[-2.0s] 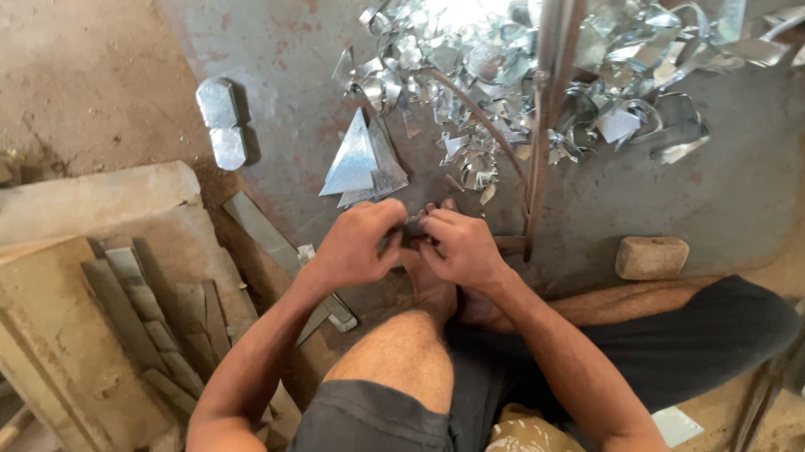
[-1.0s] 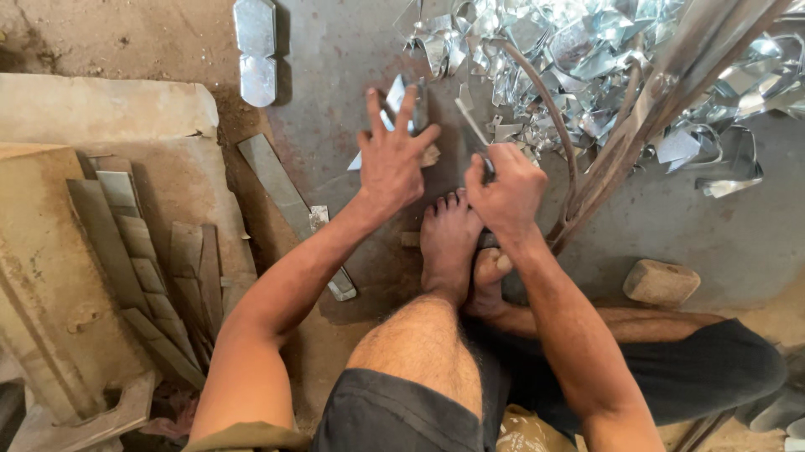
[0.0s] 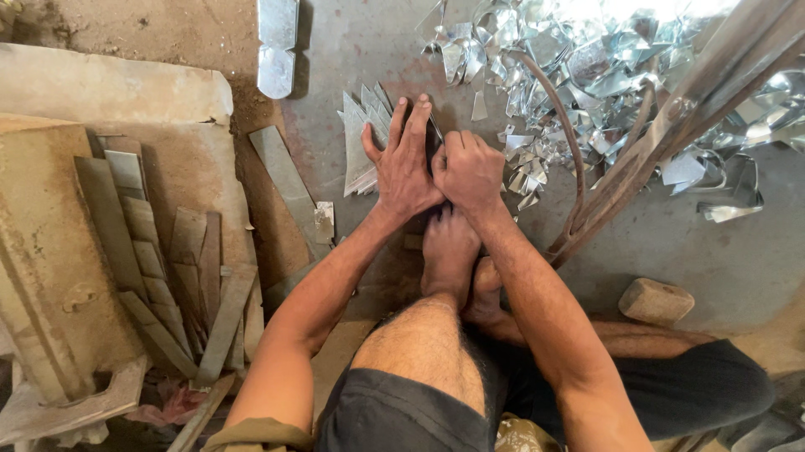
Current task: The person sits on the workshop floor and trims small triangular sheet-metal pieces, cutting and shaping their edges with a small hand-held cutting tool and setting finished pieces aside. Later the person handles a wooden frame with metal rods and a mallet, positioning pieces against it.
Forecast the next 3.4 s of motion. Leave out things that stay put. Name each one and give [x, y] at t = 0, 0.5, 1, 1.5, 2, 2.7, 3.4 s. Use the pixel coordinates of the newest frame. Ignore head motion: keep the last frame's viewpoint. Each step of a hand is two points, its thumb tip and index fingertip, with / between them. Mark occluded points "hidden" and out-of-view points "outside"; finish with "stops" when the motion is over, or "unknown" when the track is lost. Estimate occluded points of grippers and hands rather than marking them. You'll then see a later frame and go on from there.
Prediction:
small triangular sheet-metal piece: [438, 134] [457, 153] [483, 179] [528, 154] [592, 105] [684, 34] [686, 10]
stack of triangular metal sheets: [364, 141] [395, 137] stops
large long-handled metal shears: [648, 144] [648, 144] [648, 144] [648, 144] [644, 114] [632, 145] [629, 137]
left hand: [457, 149]/[428, 82] [446, 166]/[438, 144] [476, 167]/[476, 161] [512, 140]/[515, 133] outside outside outside
right hand: [435, 137]/[445, 142] [458, 159]/[475, 170] [500, 206]/[508, 184] [564, 203]/[582, 186] [506, 270]/[562, 240] [513, 300]/[522, 283] [516, 277]/[557, 246]

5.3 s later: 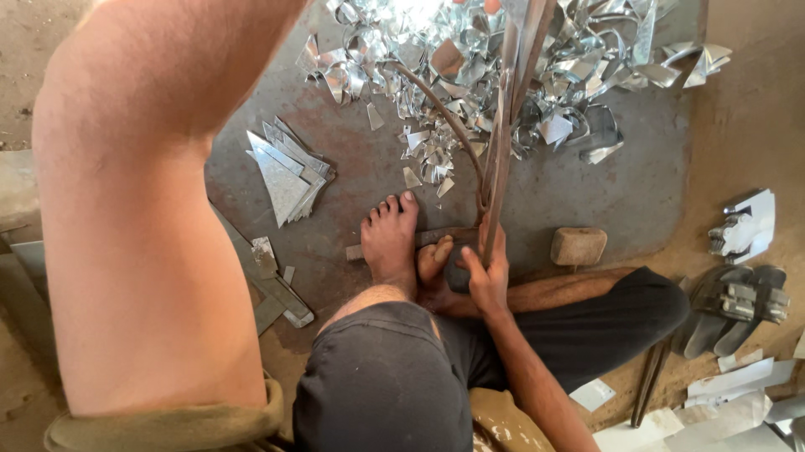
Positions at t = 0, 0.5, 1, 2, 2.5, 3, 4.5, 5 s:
small triangular sheet-metal piece: hidden hidden hidden [493, 47] [496, 55] [495, 51] [486, 64] [467, 8]
large long-handled metal shears: [506, 107] [505, 118] [502, 109] [512, 114] [513, 123] [513, 122] [504, 129] [501, 101]
right hand: [466, 251]/[490, 213] [462, 259]/[481, 218] [465, 267]/[479, 229] [462, 269]/[488, 226] [468, 268]/[467, 236] [467, 263]/[468, 232] [462, 271]/[453, 246] [459, 264]/[459, 236]

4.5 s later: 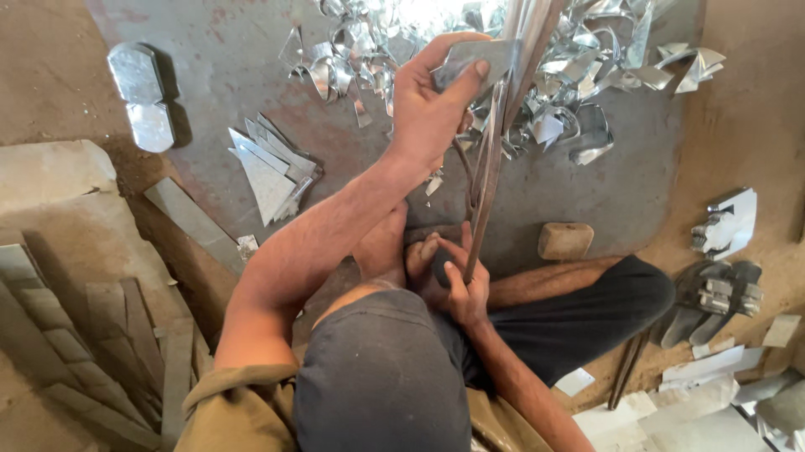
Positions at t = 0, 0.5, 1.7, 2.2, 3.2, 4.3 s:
small triangular sheet-metal piece: [478, 63] [459, 2] [403, 181] [391, 188] [388, 189] [368, 172]
large long-handled metal shears: [496, 126] [491, 92] [489, 100] stops
left hand: [484, 65]/[487, 45] [463, 0]/[458, 3] [397, 208]/[399, 185] [384, 201]/[387, 183] [377, 203]/[381, 182] [366, 175]/[369, 160]
right hand: [450, 266]/[442, 240] [447, 260]/[448, 232] [411, 182]/[405, 188] [391, 189]/[391, 185] [385, 182]/[388, 181] [599, 374]/[609, 377]

